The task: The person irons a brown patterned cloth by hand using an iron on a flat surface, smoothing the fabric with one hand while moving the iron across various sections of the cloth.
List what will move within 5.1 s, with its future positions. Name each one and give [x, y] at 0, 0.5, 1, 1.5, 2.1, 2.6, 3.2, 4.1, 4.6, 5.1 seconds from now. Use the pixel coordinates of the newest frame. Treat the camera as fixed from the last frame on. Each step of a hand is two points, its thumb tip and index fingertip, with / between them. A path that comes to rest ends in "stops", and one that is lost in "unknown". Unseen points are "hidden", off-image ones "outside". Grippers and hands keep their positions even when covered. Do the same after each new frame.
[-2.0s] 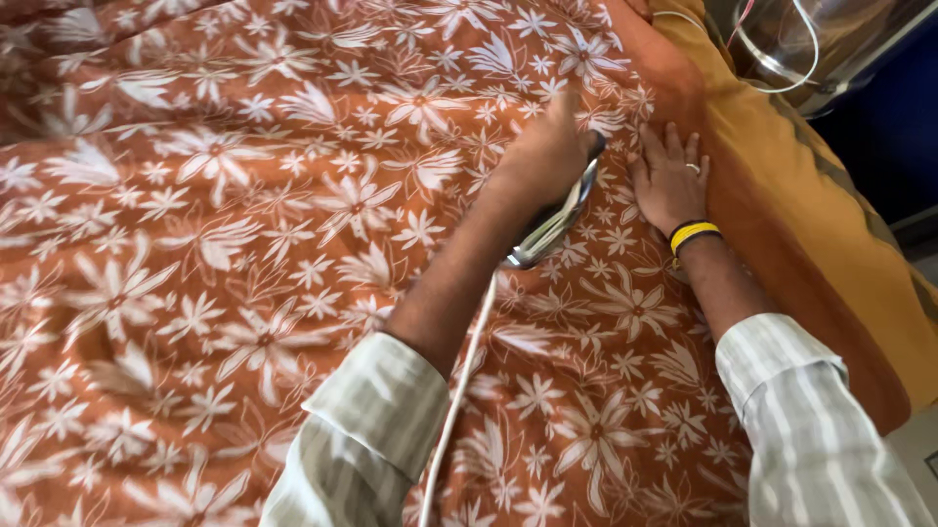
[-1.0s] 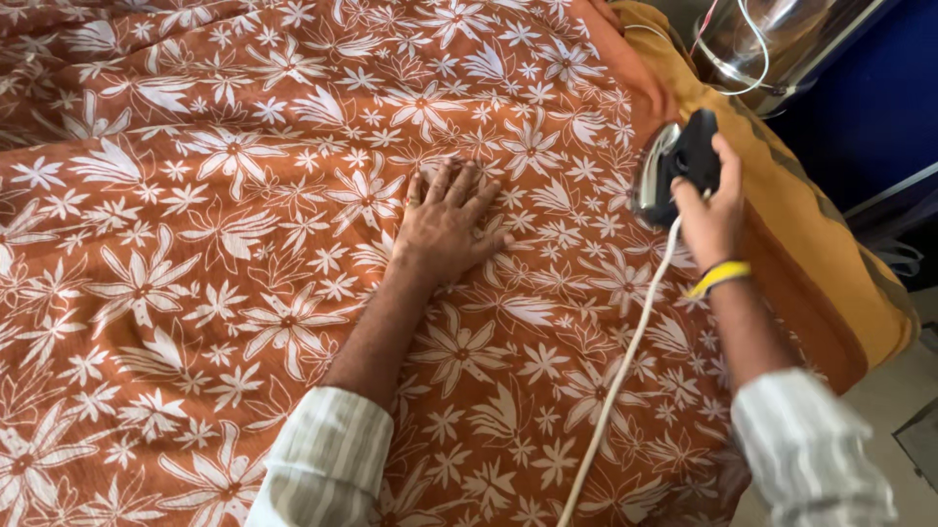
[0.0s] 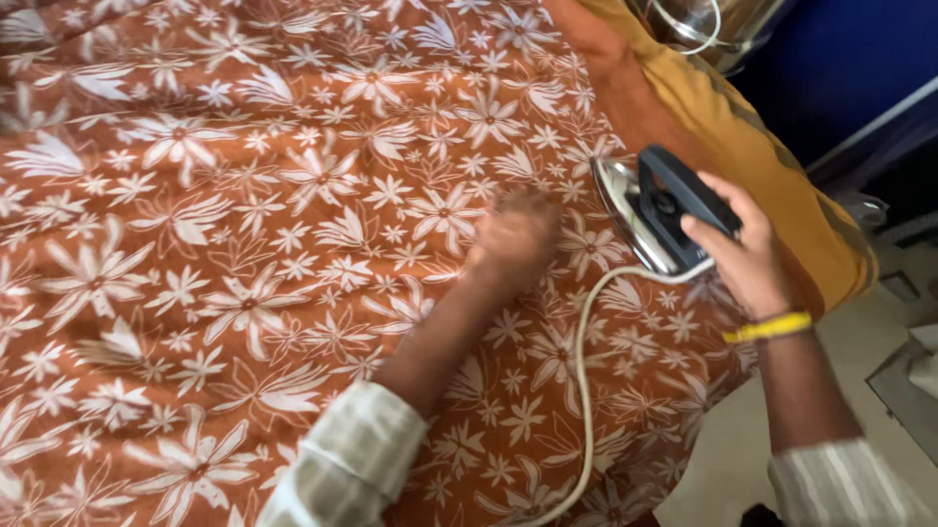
black and silver corded iron: [660, 212] [716, 243] [760, 274] [718, 206] [655, 204] [670, 200] [539, 206] [417, 387] [258, 398] [259, 378]
brown floral patterned cloth: [330, 234] [330, 234] [330, 234] [330, 234] [342, 260] [346, 279] [329, 298] [291, 323] [261, 340] [268, 323]
left hand: [549, 242]/[553, 204] [615, 294]/[583, 213] [613, 337]/[604, 245] [637, 394]/[625, 304] [499, 507]/[510, 493] [516, 470]/[504, 448] [402, 522]/[367, 444] outside/[219, 524] outside outside
right hand: [686, 225]/[699, 181] [747, 255]/[763, 212] [783, 286]/[806, 250] [731, 214]/[758, 177] [673, 211]/[686, 174] [674, 204]/[693, 174] [557, 222]/[563, 178] [459, 363]/[428, 322] [292, 405]/[269, 348] [285, 381]/[269, 327]

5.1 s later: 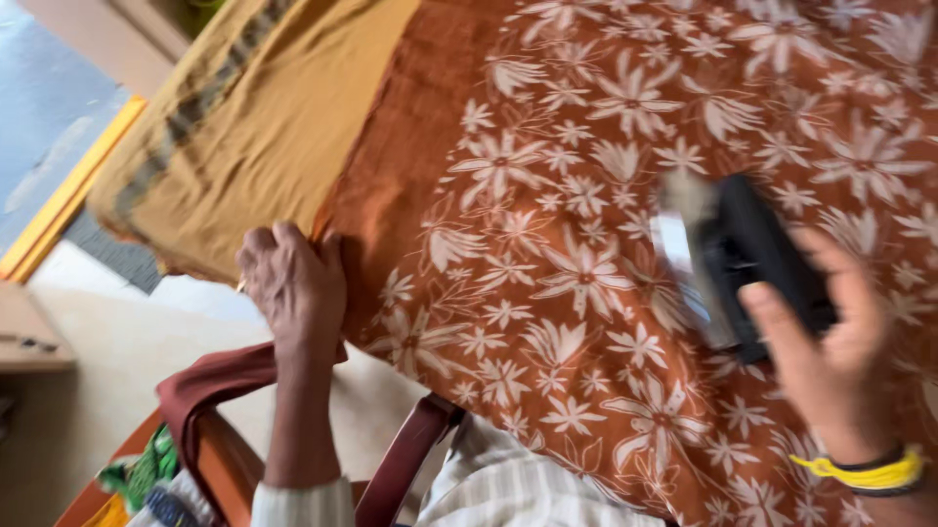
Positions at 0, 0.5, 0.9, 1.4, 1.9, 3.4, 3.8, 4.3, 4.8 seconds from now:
black and silver corded iron: [736, 268] [648, 320] [656, 321] [642, 213] [597, 190] [441, 171] [518, 76] [634, 85] [538, 53]
brown floral patterned cloth: [674, 220] [660, 215] [669, 199] [689, 163] [700, 163] [626, 137] [654, 133] [671, 171] [662, 139]
left hand: [324, 235]/[290, 235] [216, 199]/[195, 216] [229, 152]/[192, 155] outside outside [256, 180]/[213, 190] [422, 99]/[427, 72] outside outside
right hand: [757, 291]/[800, 242] [680, 349]/[690, 292] [692, 338]/[701, 286] [681, 234]/[689, 178] [632, 203]/[640, 144] [478, 182]/[467, 140] [546, 88]/[558, 37] [656, 93]/[675, 50] [561, 56]/[575, 10]

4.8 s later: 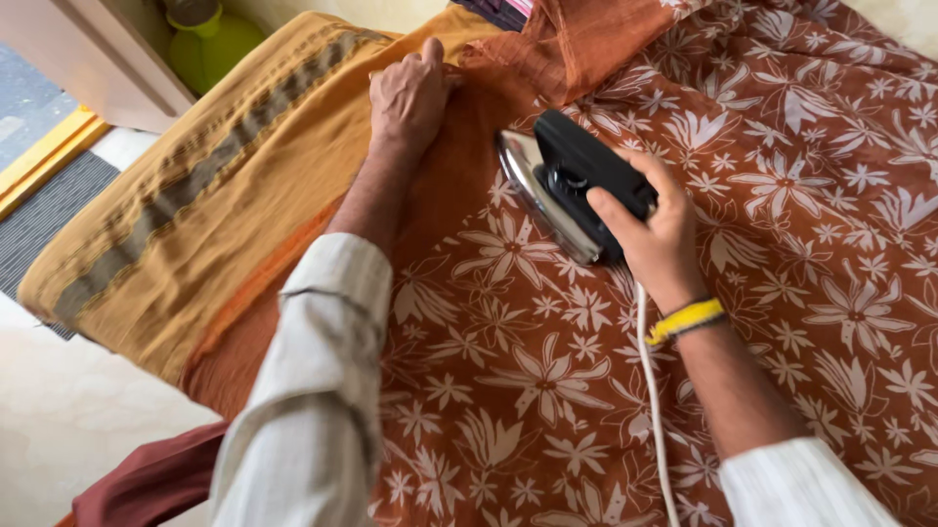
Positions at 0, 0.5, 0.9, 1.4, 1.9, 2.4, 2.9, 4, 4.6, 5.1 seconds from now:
black and silver corded iron: [572, 187] [513, 245] [441, 355] [412, 376] [562, 232] [482, 226] [424, 267] [495, 304] [681, 290] [656, 326]
brown floral patterned cloth: [682, 271] [657, 268] [612, 270] [632, 267] [694, 262] [637, 281] [637, 281] [637, 281] [637, 281] [801, 399]
left hand: [452, 76]/[428, 66] [361, 222]/[329, 213] [266, 223]/[258, 232] [328, 183]/[288, 202] [451, 108]/[446, 106] [409, 242]/[396, 241] [291, 289]/[291, 261] [522, 263]/[498, 228] [715, 246]/[683, 215] [685, 288]/[664, 245]
right hand: [593, 194]/[610, 156] [540, 254]/[548, 211] [488, 369]/[474, 325] [454, 387]/[445, 338] [588, 246]/[603, 207] [511, 241]/[521, 194] [458, 263]/[467, 224] [865, 416]/[886, 391] outside outside

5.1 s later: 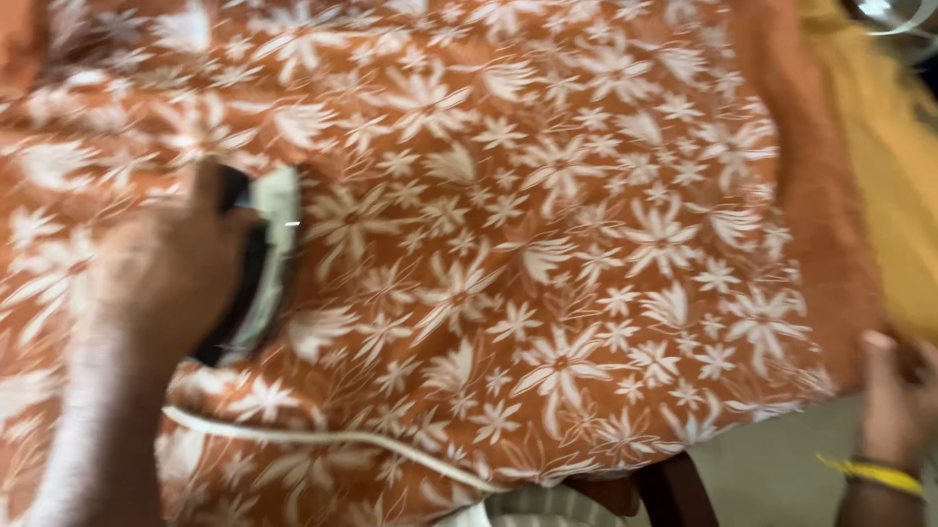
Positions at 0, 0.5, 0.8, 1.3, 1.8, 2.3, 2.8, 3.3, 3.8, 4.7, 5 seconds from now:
black and silver corded iron: [252, 263] [282, 299] [273, 302] [278, 304] [368, 332] [317, 298] [196, 253] [400, 341] [515, 278] [361, 376] [236, 269]
brown floral patterned cloth: [425, 220] [427, 235] [417, 237] [426, 239] [374, 223] stops
left hand: [242, 212]/[199, 184] [278, 252]/[249, 219] [263, 255]/[234, 231] [280, 254]/[249, 220] [288, 283]/[262, 207] [109, 385]/[50, 348] [53, 410]/outside [26, 418]/outside outside outside [141, 456]/[17, 447]
right hand: [868, 342]/[888, 344] [905, 365]/[886, 371] [887, 367]/[881, 385] [821, 333]/[832, 327] [695, 284]/[711, 249] [330, 382]/[328, 273] [128, 307]/[155, 199] [454, 377]/[394, 315] [542, 275]/[528, 232] [426, 391]/[382, 361] [280, 273]/[263, 227]

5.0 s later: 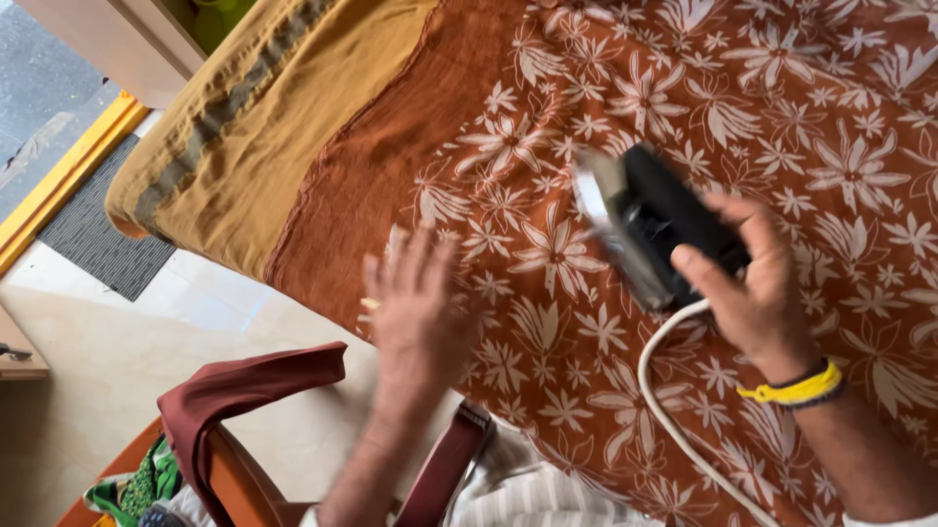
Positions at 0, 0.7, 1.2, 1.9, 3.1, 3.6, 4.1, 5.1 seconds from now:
black and silver corded iron: [655, 227] [541, 239] [513, 179] [479, 114] [693, 334] [635, 342] [833, 255] [670, 244]
left hand: [485, 301]/[448, 242] [534, 363]/[509, 280] [529, 380]/[514, 303] [433, 207]/[404, 155] [531, 169]/[530, 118] [535, 166]/[538, 121] [576, 177]/[599, 123] [649, 98]/[644, 91]
right hand: [685, 253]/[700, 210] [586, 247]/[579, 203] [553, 178]/[547, 136] [500, 119]/[504, 73] [782, 351]/[738, 296] [721, 366]/[686, 326] [844, 283]/[901, 236] [732, 281]/[765, 192]

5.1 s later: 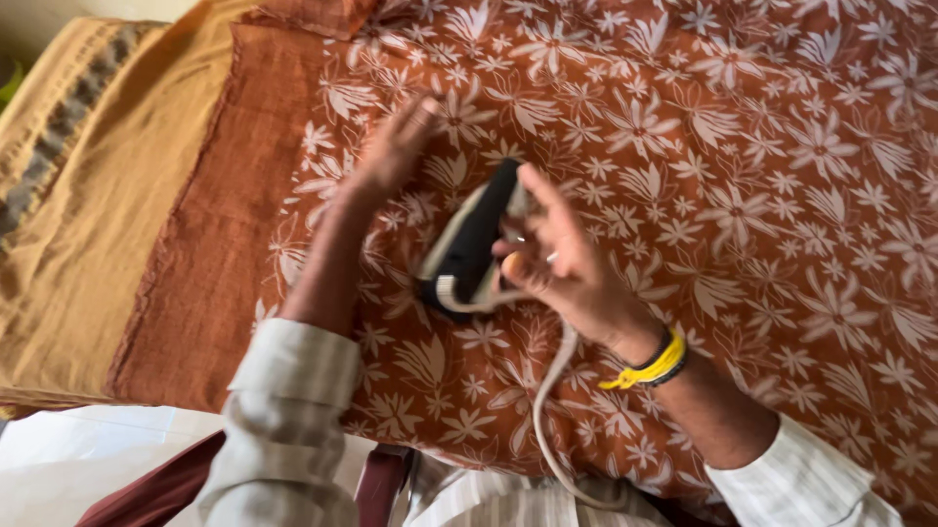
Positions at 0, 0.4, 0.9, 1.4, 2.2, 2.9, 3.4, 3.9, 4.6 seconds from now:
black and silver corded iron: [472, 242] [458, 243] [471, 242] [463, 248] [583, 325] [531, 357] [531, 357] [531, 357] [493, 344]
left hand: [425, 109]/[428, 100] [453, 245]/[416, 194] [465, 255]/[444, 209] [449, 273]/[432, 221] [516, 339]/[522, 298] [451, 302]/[453, 257] [447, 303]/[448, 256] [450, 305]/[452, 258] [440, 307]/[455, 254]
right hand: [514, 266]/[527, 175] [630, 374]/[630, 339] [715, 351]/[713, 320] [814, 377]/[821, 323] [586, 383]/[611, 293] [657, 510]/[650, 446] [639, 425]/[643, 366] [789, 522]/[756, 483] [470, 420]/[489, 331]

